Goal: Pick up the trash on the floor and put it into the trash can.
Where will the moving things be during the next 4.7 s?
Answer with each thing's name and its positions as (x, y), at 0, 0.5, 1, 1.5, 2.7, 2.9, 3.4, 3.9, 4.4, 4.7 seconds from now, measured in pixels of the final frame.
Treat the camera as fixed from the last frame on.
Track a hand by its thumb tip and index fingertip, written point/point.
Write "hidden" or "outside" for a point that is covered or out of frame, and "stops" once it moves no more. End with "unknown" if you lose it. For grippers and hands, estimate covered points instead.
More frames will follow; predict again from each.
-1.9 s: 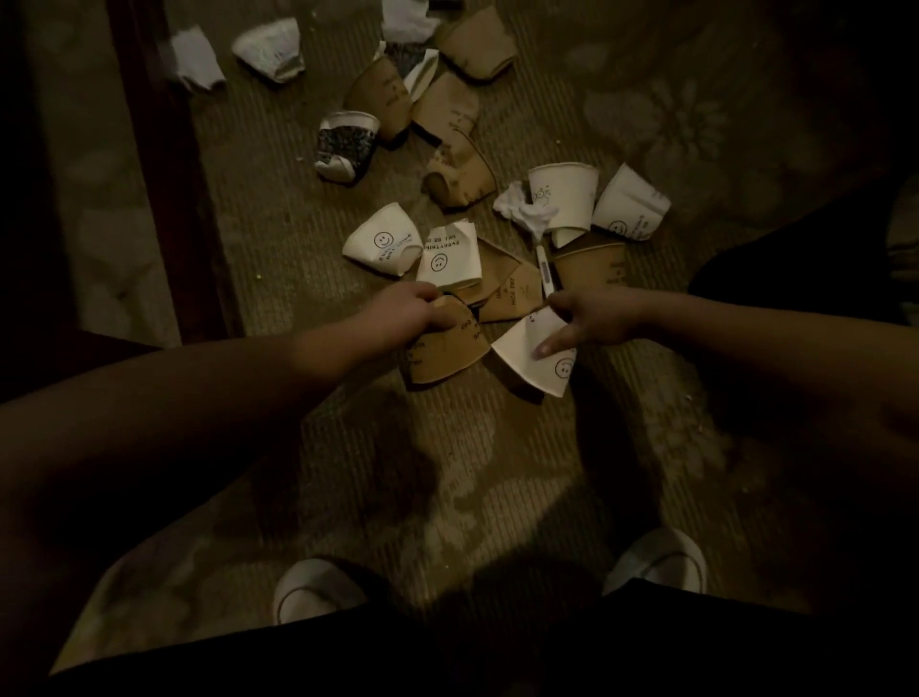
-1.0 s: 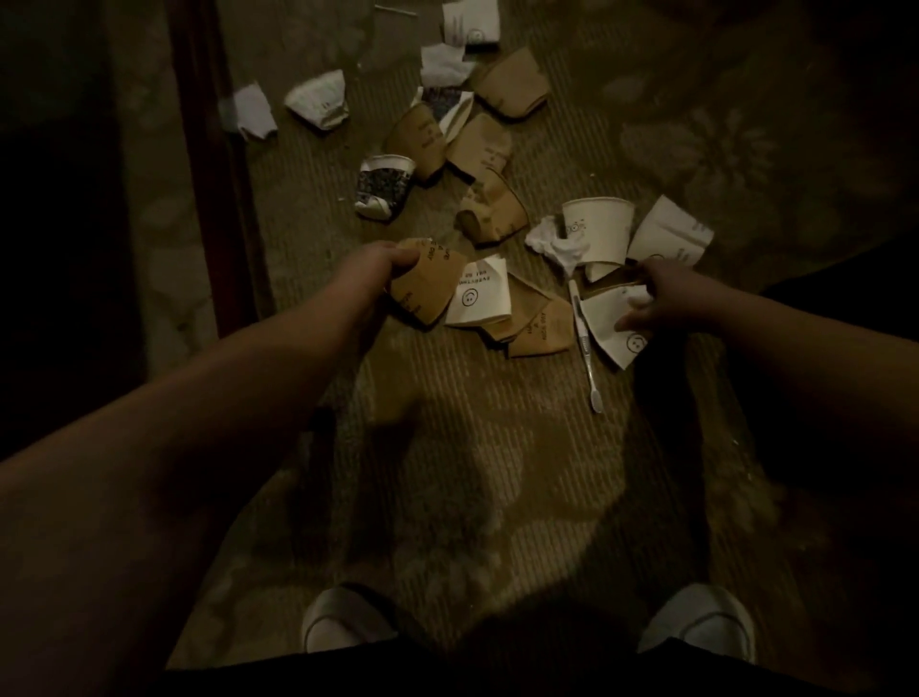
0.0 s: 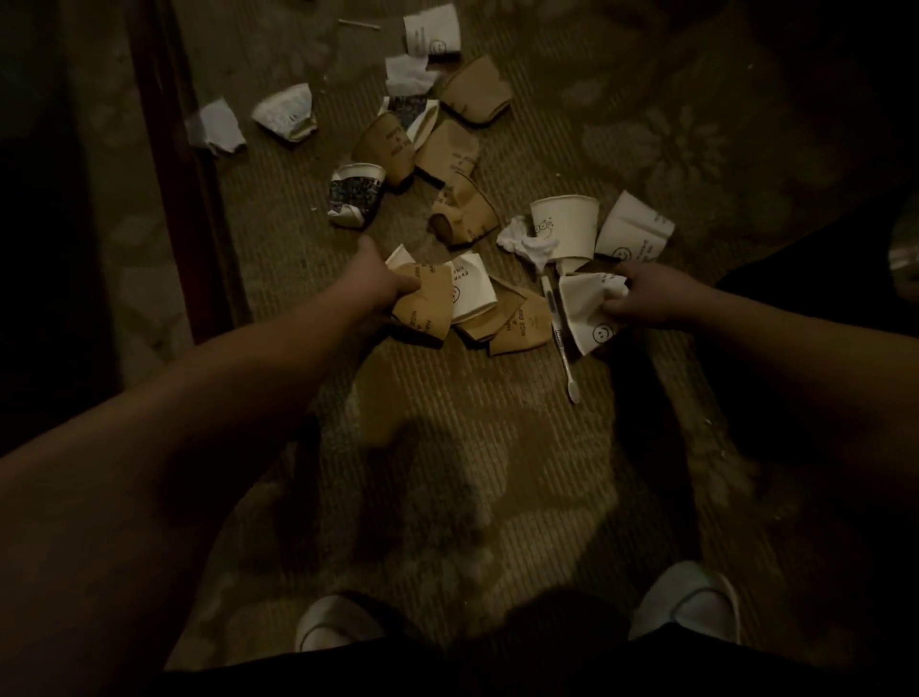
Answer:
flattened brown paper cup: (424, 300) (517, 139) outside outside hidden hidden hidden hidden hidden hidden
white smiley paper cup: (592, 309) (633, 190) outside outside hidden hidden hidden hidden hidden hidden
white smiley paper cup: (401, 260) (478, 70) outside outside hidden hidden hidden hidden hidden hidden
flattened brown paper cup: (596, 269) (688, 81) hidden outside hidden hidden hidden hidden hidden hidden
white smiley paper cup: (471, 286) (471, 286) (471, 286) (471, 286) (471, 286) (471, 286) (463, 289) (467, 286) (479, 304) (495, 312)
flattened brown paper cup: (492, 312) (492, 312) (492, 312) (492, 312) (492, 312) (492, 312) (492, 312) (500, 316) (515, 318) hidden
white toothbrush: (560, 338) (560, 338) (560, 338) (560, 338) (560, 338) (560, 338) (560, 338) (559, 321) (585, 299) (622, 268)
left hand: (418, 281)/(369, 246) (502, 110)/(450, 96) outside outside (493, 279)/(474, 245) (465, 320)/(450, 294) (459, 288)/(425, 281) (466, 304)/(442, 302) (469, 309)/(456, 303) (488, 311)/(459, 293)
right hand: (597, 313)/(604, 290) (647, 185)/(660, 156) outside outside (601, 317)/(599, 274) (588, 358)/(589, 336) (523, 275)/(538, 284) (546, 339)/(564, 324) (584, 311)/(598, 308) (618, 284)/(628, 278)

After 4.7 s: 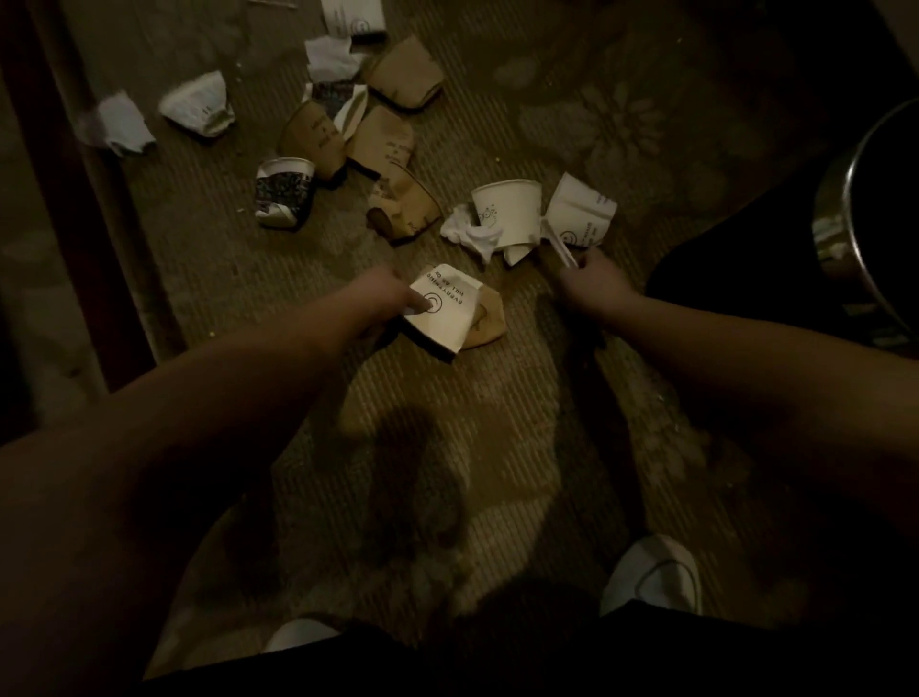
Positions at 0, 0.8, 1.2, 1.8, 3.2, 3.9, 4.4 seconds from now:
white smiley paper cup: (444, 306) (448, 321) (471, 319) (475, 284) outside hidden hidden
flattened brown paper cup: (485, 316) (485, 316) (490, 295) (454, 333) hidden hidden hidden
white toothbrush: (564, 254) (578, 206) (565, 238) (572, 240) outside hidden hidden
white smiley paper cup: (580, 211) (562, 207) (562, 231) (566, 222) outside hidden hidden
left hand: (435, 307)/(405, 290) (427, 327)/(427, 317) (455, 318)/(443, 303) (462, 286)/(438, 263) outside (585, 28)/outside (419, 250)/(398, 236)
right hand: (564, 269)/(575, 261) (564, 191)/(579, 200) (555, 226)/(586, 224) (560, 225)/(584, 207) outside (854, 41)/outside (506, 233)/(512, 185)

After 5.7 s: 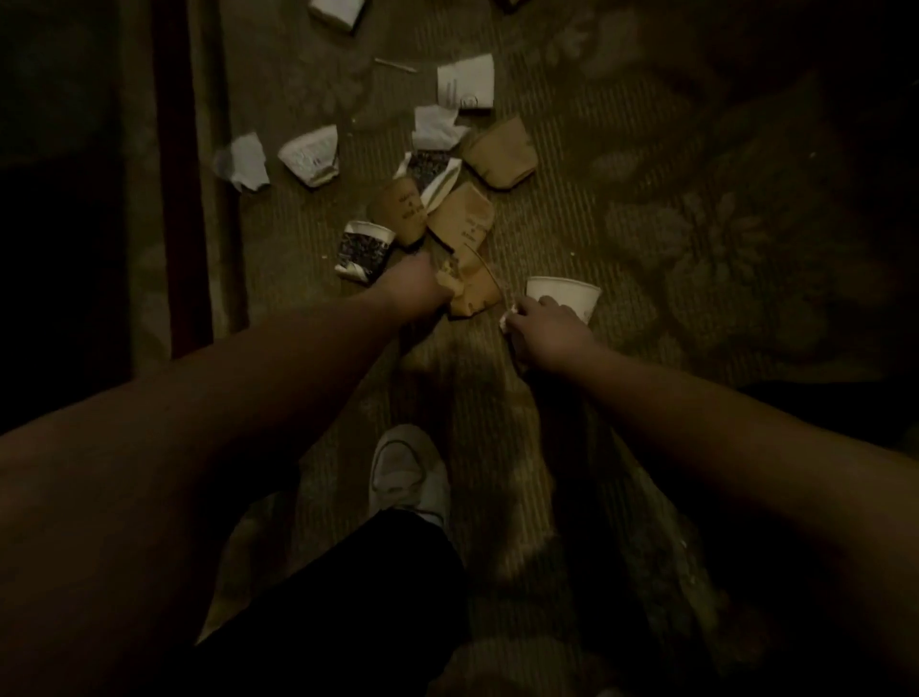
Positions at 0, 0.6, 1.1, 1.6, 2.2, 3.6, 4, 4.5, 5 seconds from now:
crumpled white tissue: (508, 320) (563, 319) (550, 333) (495, 264) (462, 231) (740, 193) outside outside outside
white paper cup with doodle: (563, 299) (549, 311) (542, 317) (492, 249) (462, 228) (707, 163) outside outside outside
crushed brown paper cup: (468, 283) (482, 294) (459, 305) (348, 248) (370, 241) (541, 166) outside outside outside
black patterned paper cup: (363, 250) (363, 250) (363, 250) (363, 250) (360, 276) (505, 230) (896, 318) outside hidden
flattened brown paper cup: (462, 217) (462, 217) (462, 217) (462, 217) (467, 190) (666, 130) outside outside hidden
left hand: (455, 293)/(440, 273) (472, 296)/(452, 279) (460, 314)/(452, 298) (344, 248)/(339, 248) (371, 244)/(358, 245) (541, 174)/(509, 145) outside outside outside
right hand: (514, 352)/(511, 321) (561, 304)/(566, 300) (548, 313)/(565, 309) (500, 244)/(508, 237) (455, 205)/(475, 195) (761, 134)/(762, 97) outside outside outside

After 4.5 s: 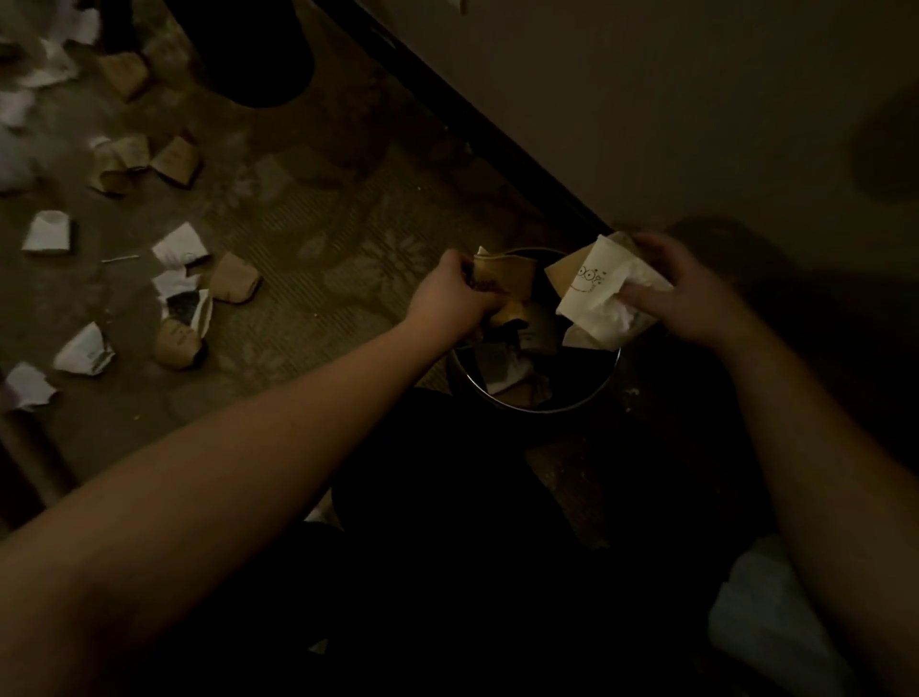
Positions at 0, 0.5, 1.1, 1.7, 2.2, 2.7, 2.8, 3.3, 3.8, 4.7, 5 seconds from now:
crumpled white tissue: (620, 315) (580, 365) hidden hidden hidden hidden hidden hidden hidden hidden hidden
white paper cup with doodle: (609, 290) (553, 328) (553, 328) hidden hidden hidden hidden hidden hidden hidden hidden
crushed brown paper cup: (504, 286) (504, 319) hidden hidden hidden hidden hidden hidden hidden hidden hidden
white paper cup with dense print: (83, 349) (83, 349) (83, 349) (83, 349) (83, 349) (83, 349) (82, 351) (95, 344) (34, 369) (163, 319) (197, 315)
white tissue scrap: (29, 385) (29, 385) (29, 385) (29, 385) (29, 385) (29, 385) (29, 385) (29, 385) (9, 383) hidden hidden
brown paper cup: (178, 343) (178, 343) (178, 343) (178, 343) (178, 343) (178, 343) (174, 351) (188, 355) (159, 330) (223, 254) (237, 262)
left hand: (505, 293)/(474, 269) (519, 308)/(481, 271) (371, 245)/(344, 217) (118, 384)/(98, 380) (115, 381)/(107, 382) (93, 361)/(70, 368) (93, 352)/(55, 370) (90, 350)/(87, 355) (36, 375)/(32, 385) (155, 333)/(158, 325) (187, 325)/(187, 317)
right hand: (616, 287)/(628, 235) (581, 352)/(592, 276) (452, 264)/(446, 217) (228, 333)/(218, 302) (179, 329)/(185, 302) (170, 354)/(162, 321) (170, 356)/(159, 326) (185, 357)/(166, 338) (147, 337)/(149, 325) (211, 255)/(223, 251) (223, 262)/(238, 256)

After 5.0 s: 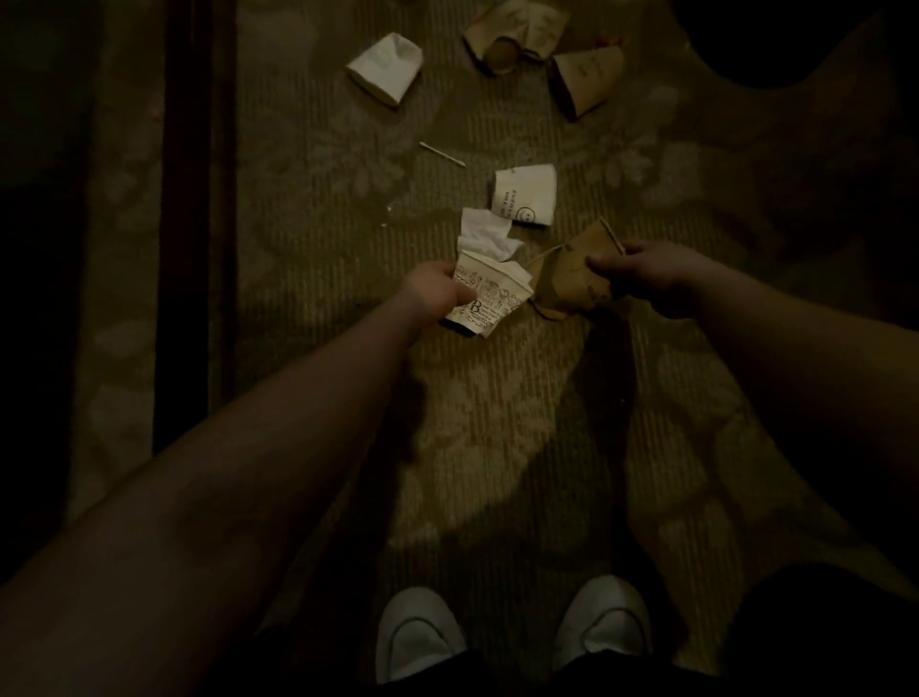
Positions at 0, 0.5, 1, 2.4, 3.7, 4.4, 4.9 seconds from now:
white paper cup with dense print: (488, 295) (495, 294) (493, 299) hidden outside hidden hidden
brown paper cup: (584, 266) (561, 267) (568, 279) hidden hidden hidden hidden
right hand: (584, 263)/(590, 258) (552, 261)/(577, 244) (557, 279)/(587, 261) unknown

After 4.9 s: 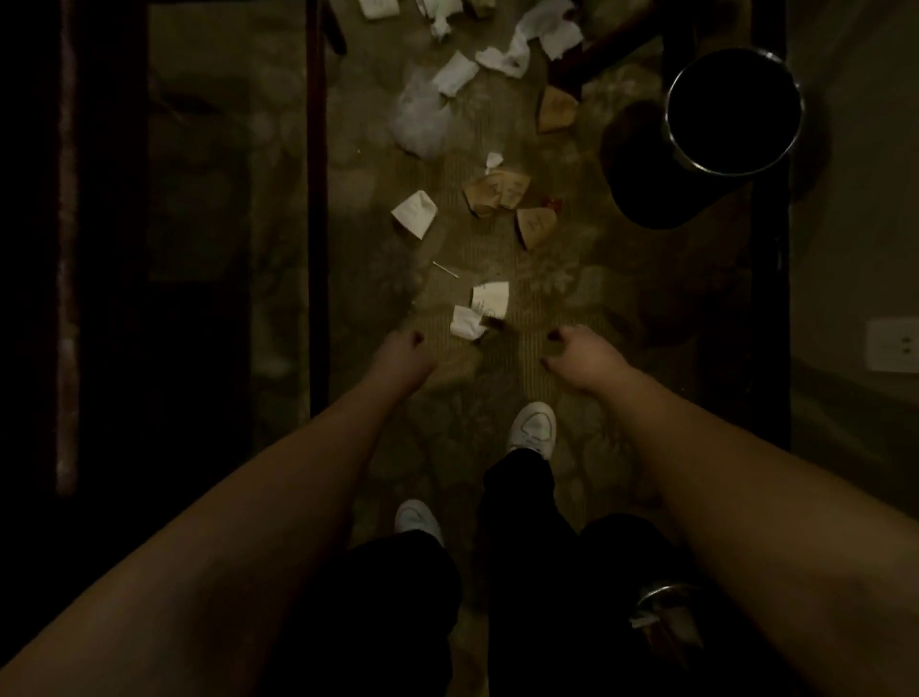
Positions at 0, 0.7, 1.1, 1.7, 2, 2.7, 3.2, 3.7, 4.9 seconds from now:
white tissue: (467, 323) (468, 323) (471, 324) (453, 279) (455, 277) (450, 241) (426, 210) (427, 217) (468, 233)
white smiley paper cup: (490, 299) (490, 299) (488, 301) (503, 292) (504, 292) (533, 219) (534, 222) (530, 232) (588, 268)
crushed white paper cup: (415, 213) (415, 213) (415, 213) (415, 213) (415, 213) (415, 213) (418, 214) (431, 219) (480, 252)
brown paper cup: (536, 226) (536, 226) (536, 226) (536, 226) (536, 226) (536, 226) (524, 239) (518, 250) (566, 248)
left hand: (436, 355)/(424, 335) (462, 333)/(455, 310) (460, 313)/(461, 312) (443, 275)/(443, 267) (442, 272)/(443, 266) (443, 246)/(439, 232) (419, 222)/(413, 219) (418, 217)/(415, 210) (457, 245)/(444, 236)
right hand: (540, 356)/(549, 334) (507, 317)/(521, 304) (486, 308)/(492, 279) (504, 288)/(513, 271) (506, 289)/(513, 275) (534, 215)/(550, 208) (528, 225)/(549, 227) (518, 238)/(538, 237) (576, 274)/(595, 272)

